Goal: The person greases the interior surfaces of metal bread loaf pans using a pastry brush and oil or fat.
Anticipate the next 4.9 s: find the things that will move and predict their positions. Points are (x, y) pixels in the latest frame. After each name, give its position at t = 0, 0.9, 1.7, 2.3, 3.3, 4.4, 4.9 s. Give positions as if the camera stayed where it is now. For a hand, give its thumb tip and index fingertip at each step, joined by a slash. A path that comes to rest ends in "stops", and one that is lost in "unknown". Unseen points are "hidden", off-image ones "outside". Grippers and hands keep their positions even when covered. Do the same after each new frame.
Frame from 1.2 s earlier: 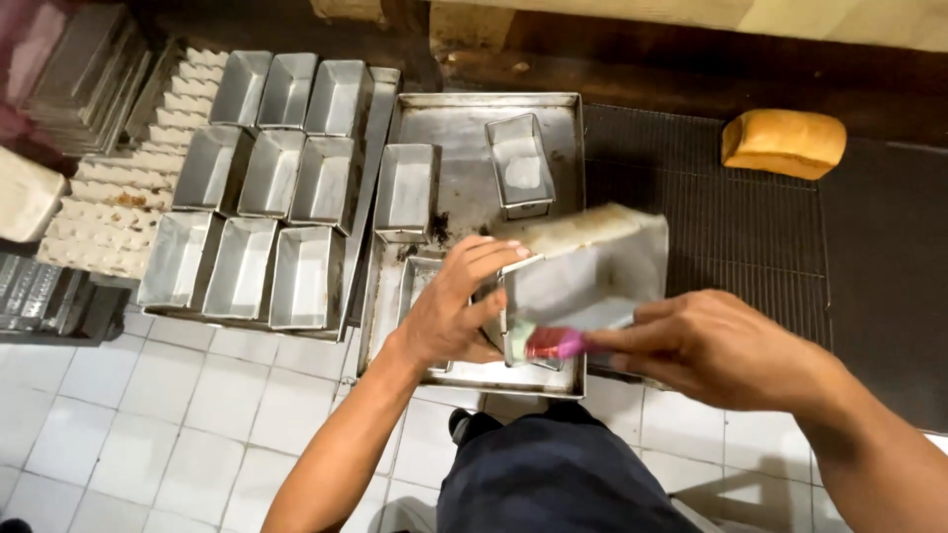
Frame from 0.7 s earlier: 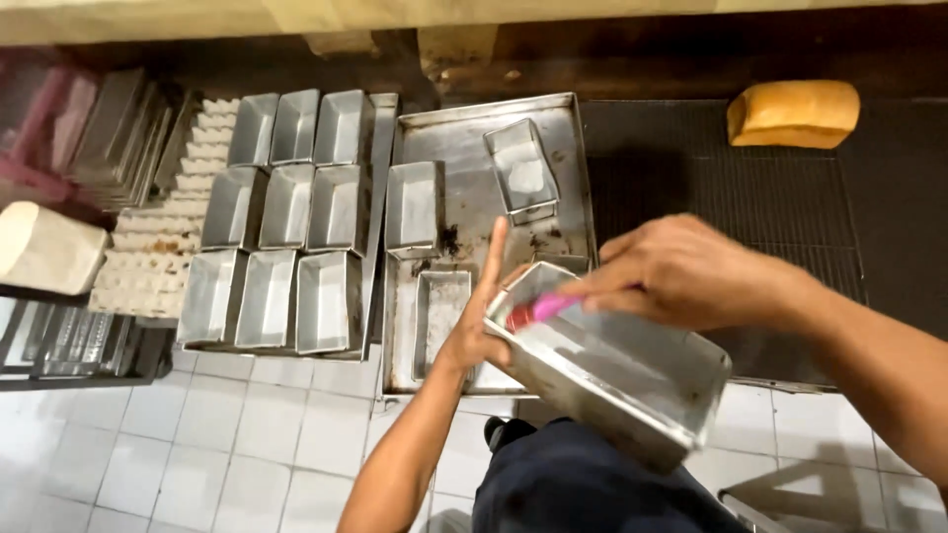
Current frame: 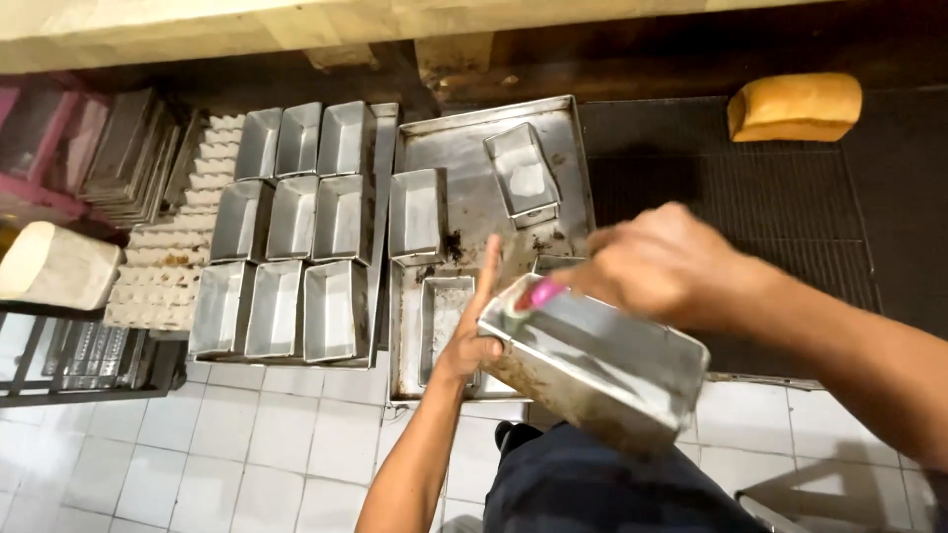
pink-handled pastry brush: (545, 292) (588, 271) (610, 253) (768, 274) (672, 256) (577, 249) (606, 249)
metal loaf pan: (595, 363) (571, 323) (537, 317) (484, 188) (477, 205) stops
metal loaf pan: (523, 173) (523, 173) (523, 173) (523, 173) (563, 267) (552, 285) (565, 283)
left hand: (500, 347)/(487, 236) (554, 353)/(455, 238) (532, 345)/(445, 245) (539, 224)/(482, 191) (551, 338)/(542, 306) (557, 343)/(503, 288) (556, 347)/(535, 297)
right hand: (590, 302)/(570, 283) (610, 267)/(595, 259) (651, 256)/(635, 240) (816, 314)/(805, 299) (720, 280)/(711, 265) (616, 283)/(585, 268) (618, 274)/(613, 263)

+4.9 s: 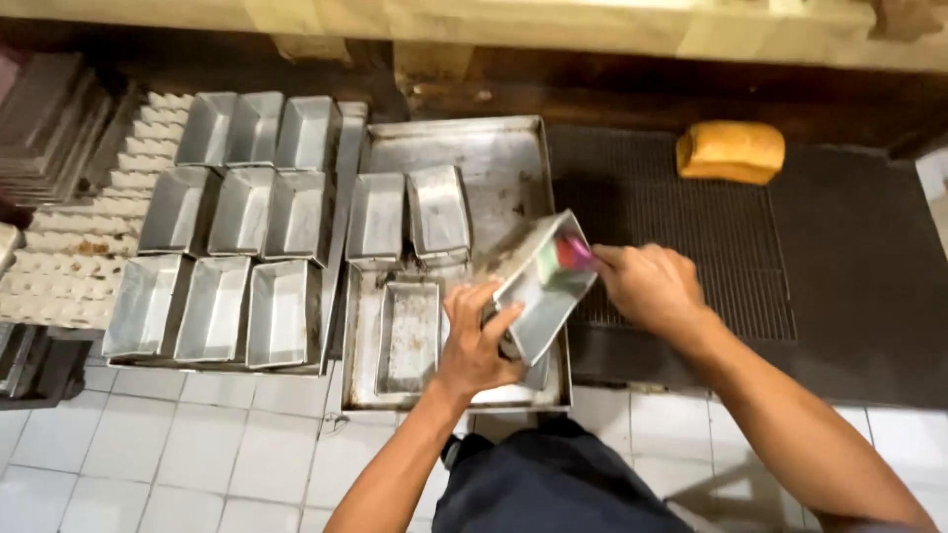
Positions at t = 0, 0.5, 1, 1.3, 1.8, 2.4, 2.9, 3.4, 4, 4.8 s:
pink-handled pastry brush: (575, 256) (572, 266) (586, 279) (624, 280) (569, 340) (673, 372) (573, 326) (567, 280) (625, 282) (681, 217)
metal loaf pan: (539, 287) (535, 279) (535, 283) (568, 278) (593, 274) (600, 338) (615, 393) (594, 326) (574, 323) (531, 262)
left hand: (526, 351)/(514, 300) (528, 332)/(509, 264) (507, 351)/(510, 311) (522, 352)/(530, 338) (540, 347)/(550, 316) (537, 381)/(480, 217) (523, 372)/(525, 247) (556, 365)/(477, 238) (567, 364)/(469, 241) (550, 303)/(457, 238)
right hand: (586, 280)/(580, 270) (603, 268)/(602, 259) (630, 283)/(605, 264) (660, 313)/(639, 290) (644, 363)/(612, 330) (702, 376)/(663, 360) (644, 306)/(590, 306) (627, 298)/(592, 284) (657, 280)/(634, 277) (720, 249)/(711, 236)

